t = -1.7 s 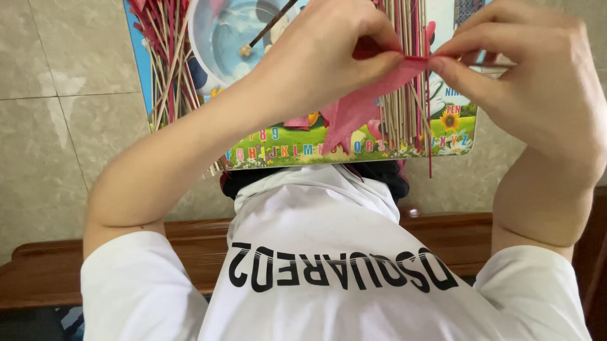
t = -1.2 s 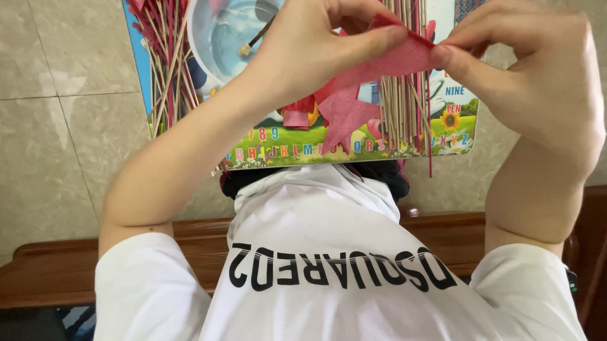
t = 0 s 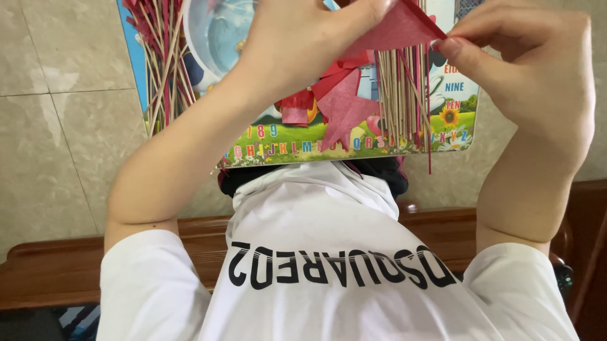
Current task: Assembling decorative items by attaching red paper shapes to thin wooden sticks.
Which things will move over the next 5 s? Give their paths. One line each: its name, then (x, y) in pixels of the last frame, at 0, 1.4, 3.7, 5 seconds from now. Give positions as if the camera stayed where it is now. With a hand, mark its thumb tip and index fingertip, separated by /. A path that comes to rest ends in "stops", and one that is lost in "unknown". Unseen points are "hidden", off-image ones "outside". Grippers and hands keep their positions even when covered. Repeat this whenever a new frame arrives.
thin wooden stick: (438, 32) (478, 63) (416, 120) (351, 95)
red paper triangle: (396, 30) (439, 22) (505, 87) (463, 99)
right hand: (448, 45)/(450, 37) (503, 29)/(498, 17) (521, 109)/(527, 94) (487, 109)/(477, 86)

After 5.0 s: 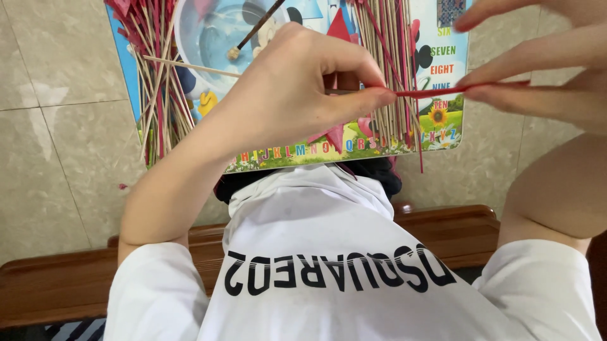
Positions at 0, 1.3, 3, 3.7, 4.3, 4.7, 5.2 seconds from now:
thin wooden stick: (337, 92) (313, 85) hidden hidden hidden hidden hidden
red paper triangle: (446, 91) (427, 87) hidden hidden hidden hidden hidden
stick with red paper frill: (381, 45) (381, 45) (381, 45) (381, 45) (381, 45) (375, 26) (392, 37)
left hand: (382, 95)/(374, 98) (356, 90)/(347, 92) (115, 8)/(106, 6) outside outside (278, 89)/(281, 66) (330, 94)/(331, 80)
right hand: (470, 100)/(460, 78) (494, 83)/(486, 63) (488, 53)/(471, 27) (474, 63)/(459, 38) (442, 65)/(434, 42) (387, 50)/(397, 42) (412, 61)/(413, 54)

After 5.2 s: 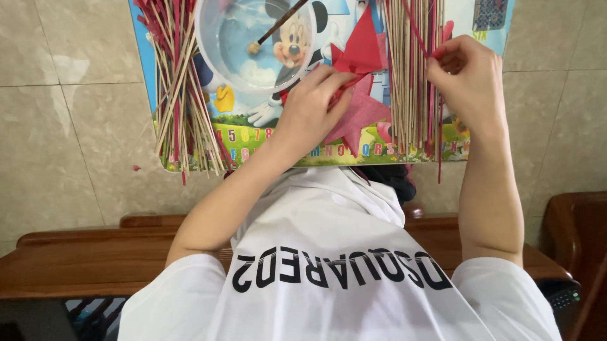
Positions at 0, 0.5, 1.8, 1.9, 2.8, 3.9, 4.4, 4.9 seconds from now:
stick with red paper frill: (419, 38) (450, 26) (459, 45) stops
thin red-sided wooden stick: hidden hidden (404, 62) (400, 72) hidden (430, 56) (416, 31) (272, 6)
dark-handled glue brush: (282, 22) (282, 22) (282, 22) (282, 22) (282, 22) (282, 22) (282, 22) (303, 26)
left hand: (348, 92)/(350, 78) (344, 100)/(347, 86) (402, 54)/(405, 40) (402, 57)/(404, 41) (371, 78)/(379, 67) (381, 72)/(389, 63) (417, 42)/(422, 31) (275, 27)/(279, 2)
right hand: (435, 63)/(437, 56) (438, 47)/(448, 43) (404, 80)/(400, 80) (399, 84)/(395, 84) (405, 46)/(413, 47) (438, 30)/(442, 30) (448, 56)/(449, 52) (443, 36)/(454, 25)

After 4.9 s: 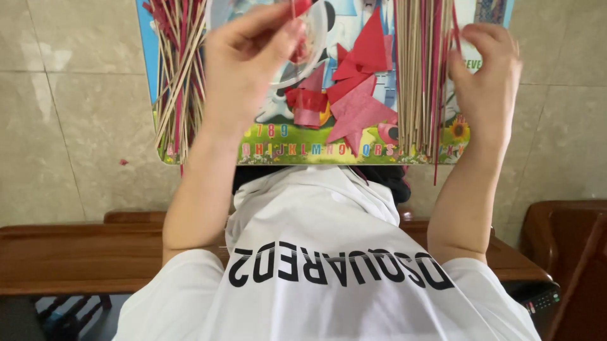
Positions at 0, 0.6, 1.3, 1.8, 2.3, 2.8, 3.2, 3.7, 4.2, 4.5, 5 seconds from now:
thin red-sided wooden stick: (293, 9) (254, 21) (258, 30) (258, 36) (263, 40) (263, 43) (265, 42) (264, 43) (264, 41) (261, 41) (258, 38)
dark-handled glue brush: (323, 29) (367, 40) (385, 57) (422, 30) (416, 36) (421, 36) (423, 33) (441, 30) (439, 29) (395, 59) (433, 43)
left hand: (295, 31)/(300, 7) (249, 40)/(253, 25) (253, 47)/(260, 40) (253, 56)/(259, 45) (260, 60)/(262, 50) (260, 61)/(260, 48) (262, 60)/(261, 46) (264, 62)/(259, 44) (263, 62)/(257, 43) (260, 62)/(256, 45) (254, 60)/(254, 44)
right hand: (449, 51)/(459, 42) (355, 38)/(344, 32) (403, 63)/(395, 54) (426, 38)/(417, 30) (430, 39)/(423, 32) (430, 36)/(425, 28) (436, 28)/(428, 16) (439, 30)/(436, 20) (431, 35)/(432, 25) (405, 63)/(404, 55) (427, 42)/(434, 28)

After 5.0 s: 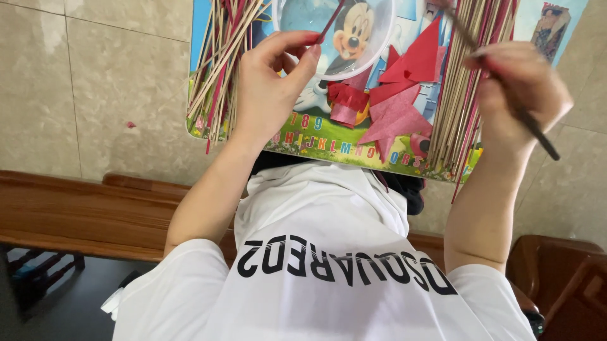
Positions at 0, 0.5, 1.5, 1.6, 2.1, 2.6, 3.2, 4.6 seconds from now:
dark-handled glue brush: (493, 72) (453, 75) (513, 51) (510, 53) (463, 67) (479, 63) (496, 65) (447, 80)
right hand: (488, 69)/(501, 58) (463, 88)/(470, 78) (500, 55)/(513, 41) (501, 59)/(514, 44) (469, 76)/(478, 67) (469, 74)/(479, 64) (488, 61)/(498, 51) (463, 93)/(469, 83)

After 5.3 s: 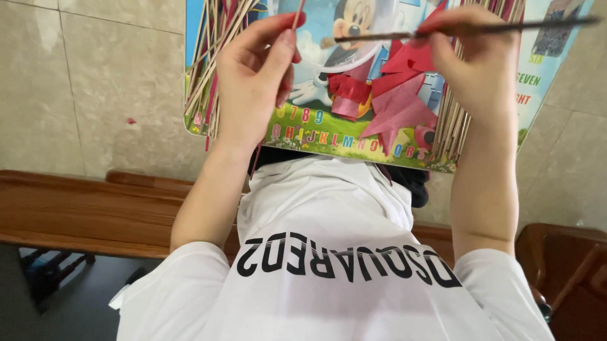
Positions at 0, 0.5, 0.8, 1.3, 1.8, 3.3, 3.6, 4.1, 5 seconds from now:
thin red-sided wooden stick: (295, 25) (481, 60) (534, 97) (534, 141) (535, 171) (496, 85) (513, 85) (509, 86) (510, 81)
dark-handled glue brush: (460, 30) (340, 22) stops
red paper triangle: (418, 52) (418, 52) (418, 52) (423, 58) (435, 74) (472, 18) (485, 26) (482, 30) (486, 32)
left hand: (291, 38)/(299, 19) (448, 85)/(456, 65) (438, 99)/(446, 71) (414, 84)/(420, 67) (425, 95)/(419, 84) (522, 10)/(489, 37) (538, 23)/(502, 55) (532, 32)/(525, 34) (523, 27)/(510, 40)
right hand: (437, 34)/(435, 21) (476, 82)/(468, 70) (601, 106)/(575, 101) unknown

